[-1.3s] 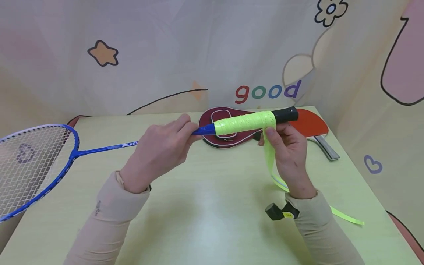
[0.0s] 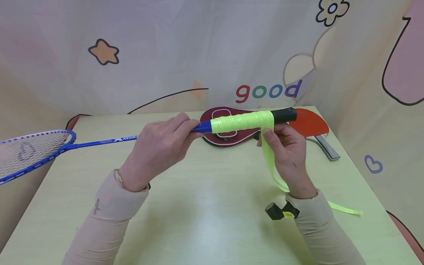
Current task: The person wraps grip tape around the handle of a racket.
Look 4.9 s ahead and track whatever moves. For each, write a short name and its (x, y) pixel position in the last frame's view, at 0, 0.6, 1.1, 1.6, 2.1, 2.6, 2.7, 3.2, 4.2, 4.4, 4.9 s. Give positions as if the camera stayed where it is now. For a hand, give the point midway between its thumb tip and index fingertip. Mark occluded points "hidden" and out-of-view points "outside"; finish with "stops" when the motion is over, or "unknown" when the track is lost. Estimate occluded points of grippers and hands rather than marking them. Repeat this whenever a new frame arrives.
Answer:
blue badminton racket: (122, 139) (123, 143) (122, 142) (121, 139) (121, 143) (120, 143) (120, 143) (120, 143) (122, 147) (122, 150) (121, 140)

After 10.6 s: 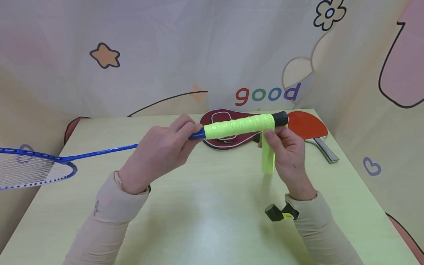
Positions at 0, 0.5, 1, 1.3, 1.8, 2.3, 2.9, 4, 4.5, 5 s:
blue badminton racket: (121, 149) (122, 147) (120, 150) (121, 150) (118, 145) (119, 145) (120, 144) (120, 137) stops

